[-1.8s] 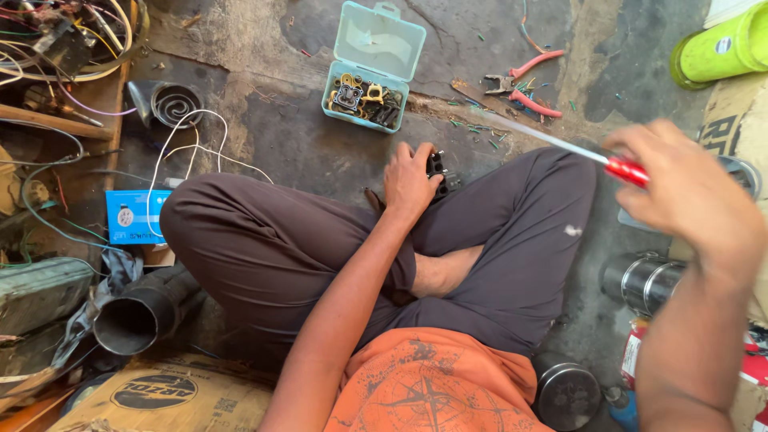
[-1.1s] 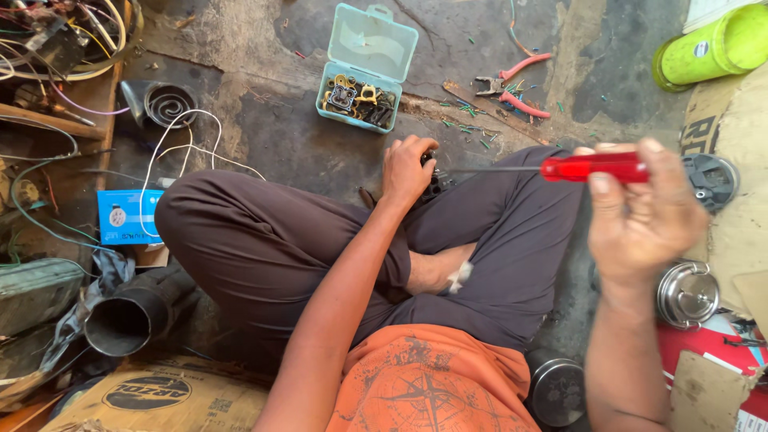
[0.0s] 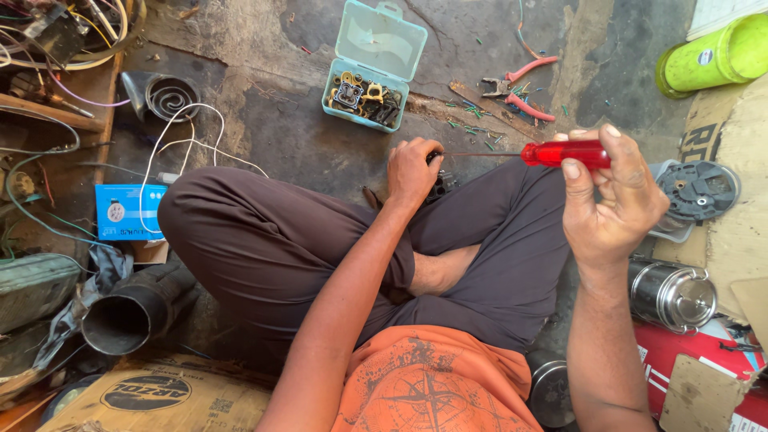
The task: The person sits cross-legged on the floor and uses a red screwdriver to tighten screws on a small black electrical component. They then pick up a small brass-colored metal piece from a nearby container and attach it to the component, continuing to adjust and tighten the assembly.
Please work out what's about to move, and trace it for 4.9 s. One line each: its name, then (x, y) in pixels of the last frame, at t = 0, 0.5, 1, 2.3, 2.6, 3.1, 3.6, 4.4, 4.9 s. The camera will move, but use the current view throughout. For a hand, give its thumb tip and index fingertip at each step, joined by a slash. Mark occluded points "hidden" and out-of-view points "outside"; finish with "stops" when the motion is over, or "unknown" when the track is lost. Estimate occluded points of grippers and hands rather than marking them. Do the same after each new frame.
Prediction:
red-handled screwdriver: (529, 154) (526, 140) (537, 137) (542, 130) (546, 131) (537, 154) (552, 127) (525, 133) (546, 128)
right hand: (566, 157)/(603, 127) (559, 136)/(591, 100) (578, 138)/(602, 105) (576, 118)/(614, 75) (568, 95)/(593, 85) (596, 165)/(561, 141) (619, 136)/(575, 117) (588, 155)/(567, 117) (565, 139)/(564, 120)

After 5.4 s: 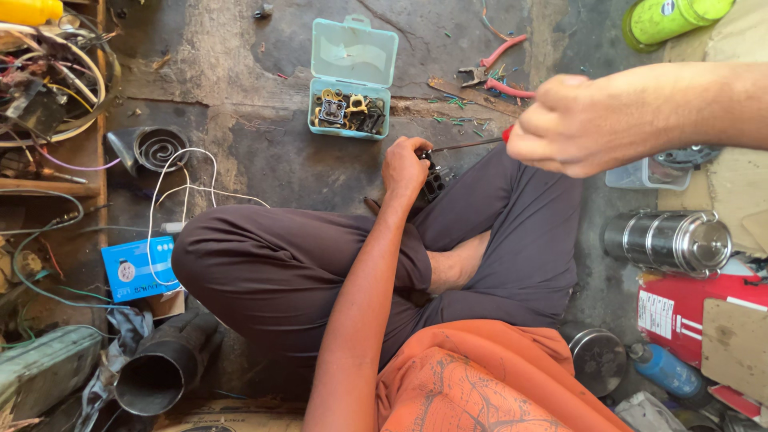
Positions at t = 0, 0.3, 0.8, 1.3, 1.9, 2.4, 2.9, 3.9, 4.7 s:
red-handled screwdriver: (505, 136) (511, 123) (501, 135) (518, 125) (504, 126) (497, 137) (508, 127) (513, 126) (529, 154)
left hand: (427, 163)/(428, 147) (425, 164)/(426, 147) (423, 165)/(424, 148) (422, 165)/(423, 148) (422, 164)/(423, 148) (422, 165)/(422, 147) (423, 163)/(423, 146) (426, 163)/(436, 139) (421, 176)/(444, 161)
right hand: (571, 132)/(552, 119) (543, 130)/(517, 106) (546, 138)/(525, 130) (528, 111)/(548, 105) (533, 135)/(515, 116) (543, 145)/(526, 132) (523, 119)/(525, 116) (537, 137)/(532, 115) (554, 170)/(544, 144)

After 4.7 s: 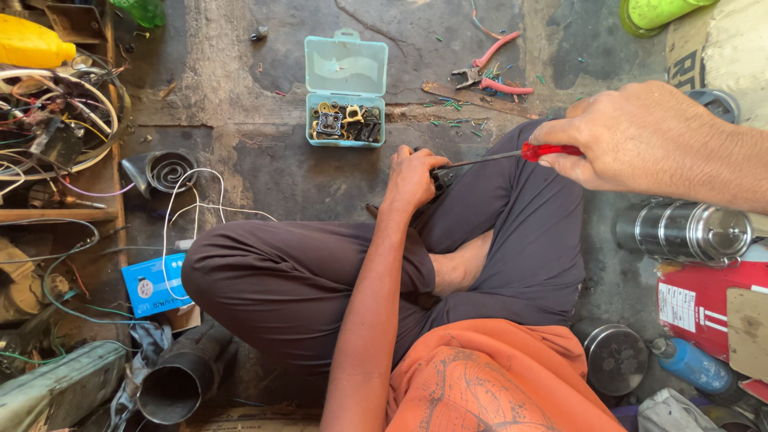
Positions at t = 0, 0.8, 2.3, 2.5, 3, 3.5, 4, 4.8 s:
red-handled screwdriver: (527, 151) (512, 147) (512, 157) (497, 161) (493, 151) (499, 147) (503, 147) (508, 152)
left hand: (425, 180)/(448, 164) (442, 168)/(445, 156) (444, 168)/(442, 162) (443, 169)/(443, 162) (434, 174)/(434, 160) stops
right hand: (553, 166)/(543, 141) (524, 159)/(523, 119) (526, 169)/(534, 121) (539, 181)/(520, 147) (511, 161)/(533, 124) (505, 157)/(539, 133) (516, 154)/(544, 135) (529, 169)/(521, 137)

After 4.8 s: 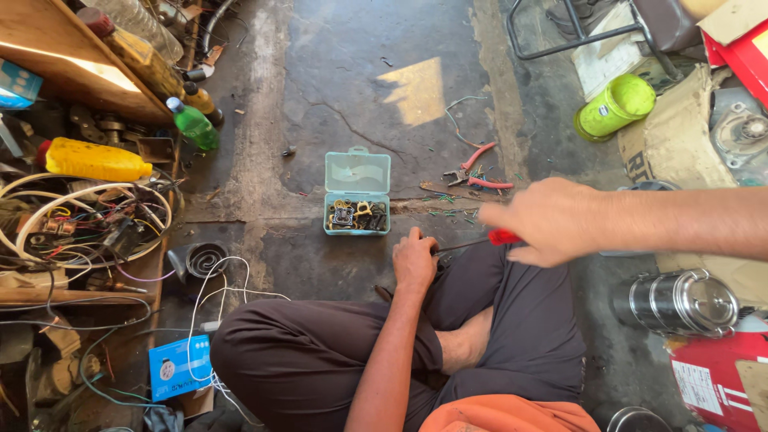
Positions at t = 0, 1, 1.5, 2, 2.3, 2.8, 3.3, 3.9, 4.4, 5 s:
red-handled screwdriver: (494, 238) (491, 240) (496, 242) (492, 236) (499, 244) (503, 223) (489, 240) (501, 242) (497, 245) (497, 234)
left hand: (435, 258)/(435, 249) (423, 261)/(439, 251) (421, 261)/(437, 251) (421, 265)/(436, 251) (424, 268)/(437, 248) (422, 277)/(436, 251) (423, 278)/(438, 250) (424, 276)/(439, 249) (424, 277)/(438, 249) (435, 266)/(416, 229)
right hand: (515, 251)/(504, 224) (537, 244)/(516, 230) (540, 251)/(517, 232) (497, 233)/(499, 228) (532, 249)/(512, 237) (519, 222)/(512, 213) (515, 250)/(499, 235) (537, 259)/(514, 249) (535, 257)/(515, 243) (516, 234)/(511, 223)

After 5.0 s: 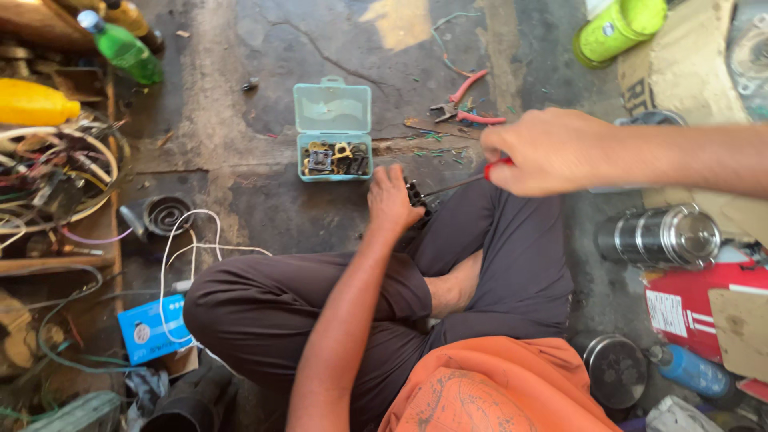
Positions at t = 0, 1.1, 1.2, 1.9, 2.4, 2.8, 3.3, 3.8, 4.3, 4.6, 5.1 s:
red-handled screwdriver: (488, 172) (492, 173) (491, 173) (455, 159) (465, 158) (462, 154) (458, 156) (461, 140) (458, 138) (458, 147) (454, 133)
left hand: (419, 208)/(398, 169) (412, 188)/(409, 180) (413, 189)/(409, 181) (410, 193)/(407, 178) stops
right hand: (509, 171)/(504, 159) (509, 189)/(502, 167) (508, 189)/(498, 166) (475, 173)/(461, 144) (474, 151)/(484, 114) (462, 139)/(467, 108) (474, 150)/(481, 111) (480, 133)/(482, 99) (454, 143)/(454, 118) (462, 122)/(465, 91) (455, 127)/(464, 79)

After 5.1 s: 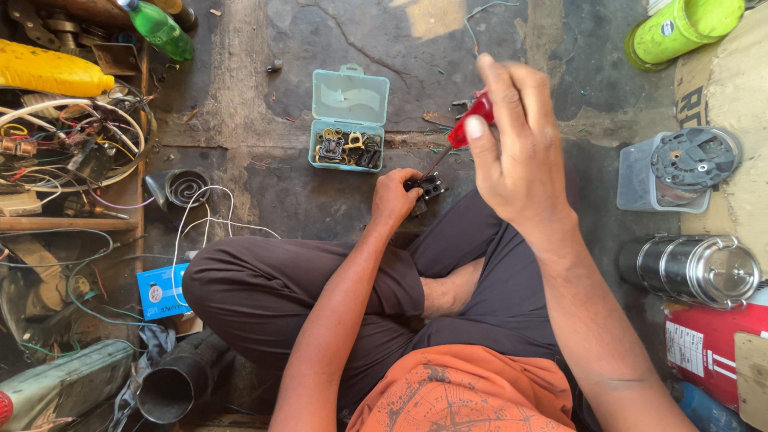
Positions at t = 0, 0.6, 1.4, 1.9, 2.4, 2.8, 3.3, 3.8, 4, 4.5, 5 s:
red-handled screwdriver: (456, 139) (454, 147) (462, 150) (468, 158) (480, 158) (495, 146) (482, 147) (466, 165) (485, 152) (461, 170) (489, 151)
right hand: (457, 133)/(471, 84) (454, 135)/(458, 110) (477, 164)/(489, 124) (495, 168)/(491, 147) (532, 173)/(500, 164) (513, 155)/(503, 138) (498, 156)/(489, 139) (523, 165)/(505, 157) (500, 155)/(498, 143) (514, 172)/(505, 155) (508, 162)/(495, 155)

